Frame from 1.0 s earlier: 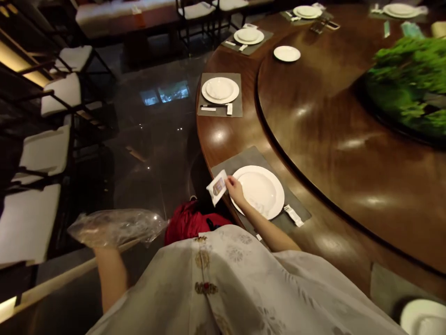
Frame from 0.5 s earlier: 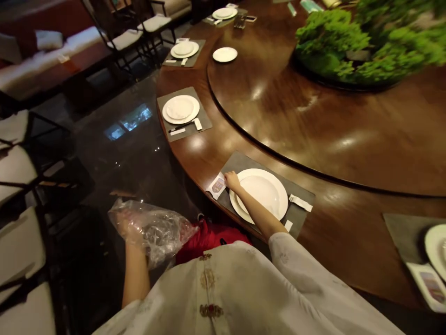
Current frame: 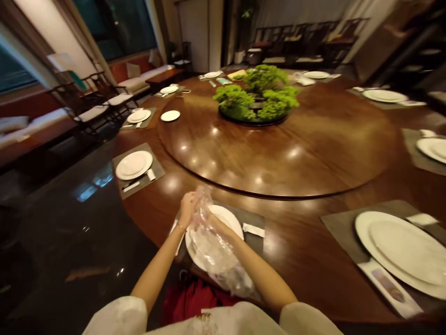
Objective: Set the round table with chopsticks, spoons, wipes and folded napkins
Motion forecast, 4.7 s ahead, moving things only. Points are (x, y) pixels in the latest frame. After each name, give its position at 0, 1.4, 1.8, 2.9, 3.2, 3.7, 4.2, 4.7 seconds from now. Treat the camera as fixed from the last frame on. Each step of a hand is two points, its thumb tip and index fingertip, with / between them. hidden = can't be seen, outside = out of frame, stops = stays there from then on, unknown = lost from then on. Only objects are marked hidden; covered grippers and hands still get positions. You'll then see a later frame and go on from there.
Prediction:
empty clear plastic bag: (216, 244) (212, 96) (212, 96) (212, 96) (212, 96) (212, 96) (212, 96) hidden
round wooden turntable: (268, 130) (246, 128) (247, 127) (242, 126) (245, 126) (245, 122) (247, 124) (252, 125)
left hand: (195, 195)/(198, 195) (190, 157)/(192, 158) (209, 170)/(210, 170) (200, 178)/(201, 177) (225, 194)/(227, 187) (246, 206)/(255, 199) (248, 197)/(257, 188) (244, 191)/(242, 177)
right hand: (206, 216)/(203, 207) (248, 187)/(255, 185) (212, 179)/(209, 175) (303, 226)/(298, 224) (301, 232)/(295, 229) (301, 225)/(297, 223) (294, 196)/(290, 199) (282, 194)/(283, 199)

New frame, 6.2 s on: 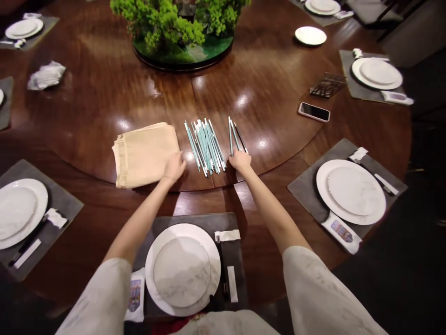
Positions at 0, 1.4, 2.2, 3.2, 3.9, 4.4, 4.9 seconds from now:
bundle of teal chopsticks: (206, 146) (172, 145) (158, 144) (156, 147) (163, 147) (168, 146) (169, 147)
pair of black chopsticks: hidden hidden (203, 147) (187, 159) (245, 153) stops
black silver-tipped chopsticks: (240, 138) (196, 150) stops
left hand: (183, 160)/(181, 152) (177, 149)/(178, 150) (168, 160)/(167, 159) (178, 193)/(177, 174) (157, 161)/(155, 157) (162, 161)/(160, 156) (154, 160)/(147, 152)
right hand: (231, 156)/(233, 155) (182, 152)/(185, 156) (198, 153)/(198, 151) (186, 160)/(187, 159) (165, 160)/(164, 159) (178, 157)/(177, 157) (180, 158)/(182, 156)

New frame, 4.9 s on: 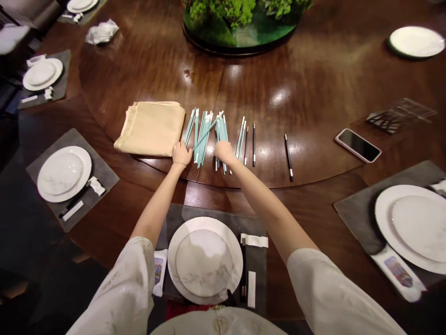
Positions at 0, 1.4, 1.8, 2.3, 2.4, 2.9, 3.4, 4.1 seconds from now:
bundle of teal chopsticks: (207, 138) (211, 134) (205, 154) (199, 171) (196, 173) (191, 182) (202, 249) outside
left hand: (190, 148)/(184, 140) (207, 153)/(206, 142) (202, 175)/(203, 165) (205, 181)/(210, 182) (207, 180)/(211, 180) (214, 191)/(211, 193) (227, 296)/(219, 285) outside
right hand: (217, 151)/(218, 149) (208, 141)/(225, 138) (211, 167)/(224, 159) (205, 193)/(217, 170) (203, 196)/(213, 174) (207, 205)/(208, 193) (217, 263)/(223, 217) (180, 325)/(175, 309)

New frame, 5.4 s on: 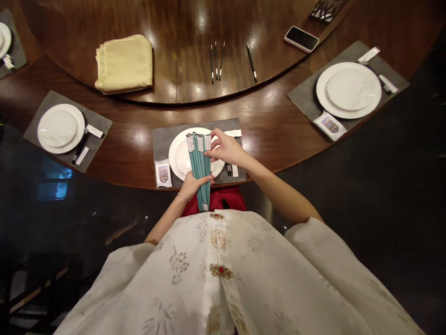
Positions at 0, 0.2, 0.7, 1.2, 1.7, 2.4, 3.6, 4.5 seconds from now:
bundle of teal chopsticks: (200, 169) (207, 170) (214, 172) (178, 171) (179, 170) (176, 173) (187, 185) (29, 232)
pair of teal chopsticks: hidden hidden (221, 176) (261, 141) (241, 146) (240, 145) stops
left hand: (212, 177)/(210, 174) (217, 178)/(215, 175) (223, 181)/(220, 177) (184, 164)/(179, 169) (187, 165)/(182, 167) (184, 167)/(178, 171) (197, 187)/(196, 183) (36, 221)/(38, 219)
right hand: (206, 155)/(207, 143) (214, 157)/(213, 147) (227, 165)/(228, 163) (276, 156)/(273, 150) (244, 165)/(247, 159) (237, 167)/(239, 162) (193, 174)/(192, 170) (53, 233)/(60, 229)

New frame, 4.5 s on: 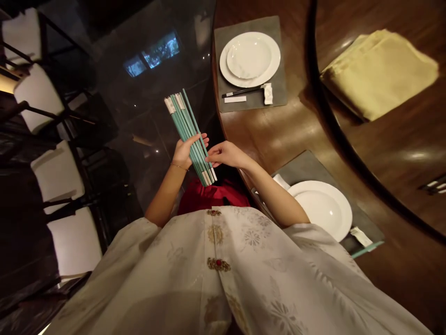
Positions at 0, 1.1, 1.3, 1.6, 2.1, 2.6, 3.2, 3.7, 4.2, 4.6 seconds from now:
bundle of teal chopsticks: (190, 138) (188, 58) (190, 51) (187, 36) (182, 30) (180, 21) outside outside outside outside
pair of teal chopsticks: hidden (257, 110) (259, 110) (258, 110) (261, 107) (265, 104) stops
left hand: (200, 134)/(201, 133) (195, 58)/(196, 55) (198, 53)/(198, 50) (194, 40)/(196, 37) (189, 33)/(190, 30) (188, 23)/(189, 21) outside outside outside outside
right hand: (204, 162)/(206, 161) (242, 107)/(244, 108) (244, 104)/(244, 109) (246, 102)/(245, 108) (243, 95)/(244, 101) (238, 92)/(242, 98) outside outside outside outside

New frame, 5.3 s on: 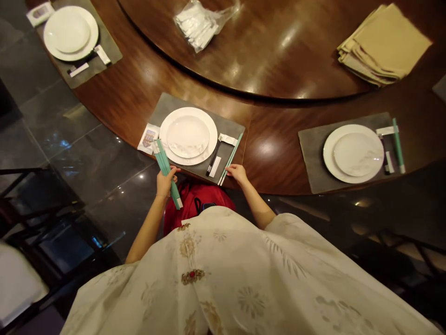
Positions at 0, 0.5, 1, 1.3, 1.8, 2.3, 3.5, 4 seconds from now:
bundle of teal chopsticks: (167, 173) (159, 165) (133, 152) (99, 150) (53, 156) (34, 134) outside outside
pair of teal chopsticks: (231, 157) (231, 159) (231, 156) (232, 143) stops
pair of teal chopsticks: hidden hidden hidden hidden hidden (37, 122) outside (91, 58)
left hand: (177, 168)/(174, 169) (168, 159)/(165, 161) (139, 148)/(143, 150) (105, 150)/(115, 153) (60, 157)/(73, 158) (43, 138)/(56, 140) outside outside
right hand: (223, 169)/(227, 171) (225, 165)/(229, 164) (211, 150)/(218, 151) (93, 133)/(106, 135) (29, 111)/(42, 110) (4, 92)/(21, 93) outside (85, 69)/(83, 70)

